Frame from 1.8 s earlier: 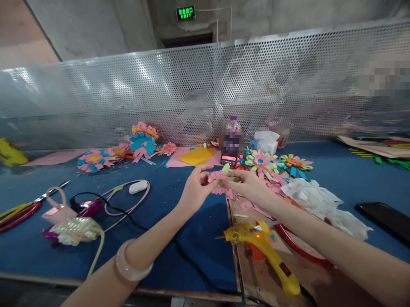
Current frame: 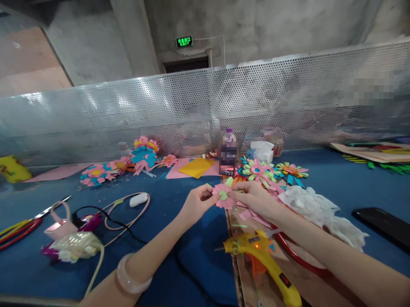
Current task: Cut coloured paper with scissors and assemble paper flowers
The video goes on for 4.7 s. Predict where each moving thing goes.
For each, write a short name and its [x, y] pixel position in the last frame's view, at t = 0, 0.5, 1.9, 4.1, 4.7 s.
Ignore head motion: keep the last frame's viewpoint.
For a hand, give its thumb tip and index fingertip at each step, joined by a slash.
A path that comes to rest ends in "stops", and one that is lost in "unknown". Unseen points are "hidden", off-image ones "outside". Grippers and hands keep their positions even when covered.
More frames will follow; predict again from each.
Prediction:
small pink paper flower with green centre: [223, 195] [214, 189] [195, 200] stops
yellow paper sheet: [197, 167] [197, 167] [194, 155] [164, 158] [141, 156]
yellow hot glue gun: [256, 250] [256, 250] [256, 250] [254, 250] [244, 219]
left hand: [221, 195]/[218, 197] [211, 189]/[209, 191] [182, 175]/[183, 177] [163, 167]/[158, 162] [140, 167]/[133, 163]
right hand: [229, 193]/[239, 201] [231, 188]/[230, 194] [199, 155]/[200, 154] [283, 282]/[285, 264] [260, 251]/[277, 256]

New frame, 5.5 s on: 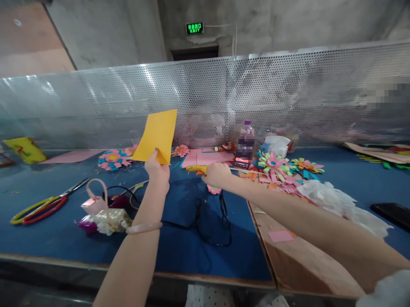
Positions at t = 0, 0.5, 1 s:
yellow paper sheet: [158, 136] [159, 136] [184, 139]
yellow hot glue gun: [201, 171] [185, 173] [190, 174]
left hand: [157, 148]/[152, 143] [157, 148]/[152, 144] [178, 148]/[174, 142]
right hand: [203, 175]/[208, 173] [189, 179]/[190, 175] [253, 169]/[262, 177]

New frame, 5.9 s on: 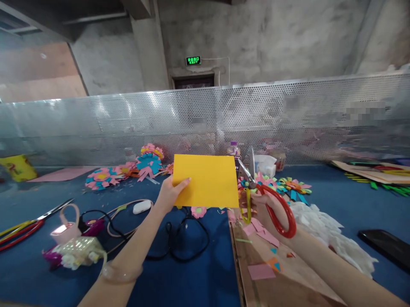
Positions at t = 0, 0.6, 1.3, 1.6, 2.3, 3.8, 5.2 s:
yellow paper sheet: [205, 181] [227, 230] [204, 173] [199, 170] [187, 162] stops
large scissors with red and yellow handles: [255, 186] [258, 186] [262, 185] [257, 195] [246, 210] [246, 212] [245, 214]
left hand: [189, 180]/[189, 175] [202, 202]/[208, 190] [199, 181]/[197, 171] unknown

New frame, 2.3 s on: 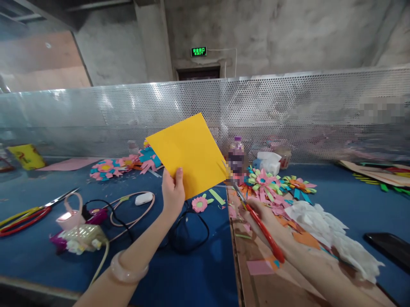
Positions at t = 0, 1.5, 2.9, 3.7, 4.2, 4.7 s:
yellow paper sheet: [188, 155] [189, 154] [190, 155] [197, 159] [198, 160] [201, 162]
left hand: [181, 169]/[177, 164] [181, 171]/[177, 166] [181, 170]/[179, 170] [185, 172]/[185, 168] [186, 173]/[187, 170] [189, 174]/[189, 170]
right hand: [241, 211]/[241, 212] [242, 214]/[244, 218] [242, 217]/[245, 224] [236, 223]/[236, 212] [235, 210]/[233, 202] [238, 211]/[235, 212]

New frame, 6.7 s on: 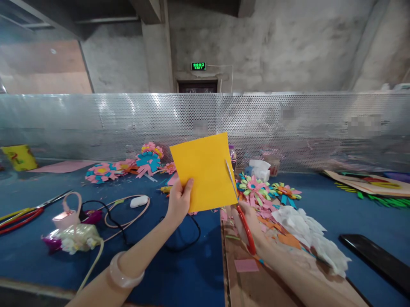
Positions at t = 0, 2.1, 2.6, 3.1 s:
yellow paper sheet: [204, 172] [216, 181] stops
large scissors with red and yellow handles: [238, 204] hidden [248, 209] [245, 206]
left hand: [192, 180]/[193, 179] [203, 186]/[205, 184] [204, 186]/[206, 180] [203, 185]/[205, 179]

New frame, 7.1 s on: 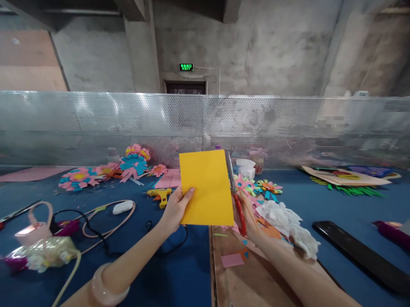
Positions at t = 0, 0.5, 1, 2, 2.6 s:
yellow paper sheet: [206, 188] [192, 180] [184, 175] stops
large scissors with red and yellow handles: hidden [235, 193] [237, 191] [242, 186] [232, 204]
narrow yellow paper strip: hidden [227, 198] [227, 198] [230, 203] [195, 191]

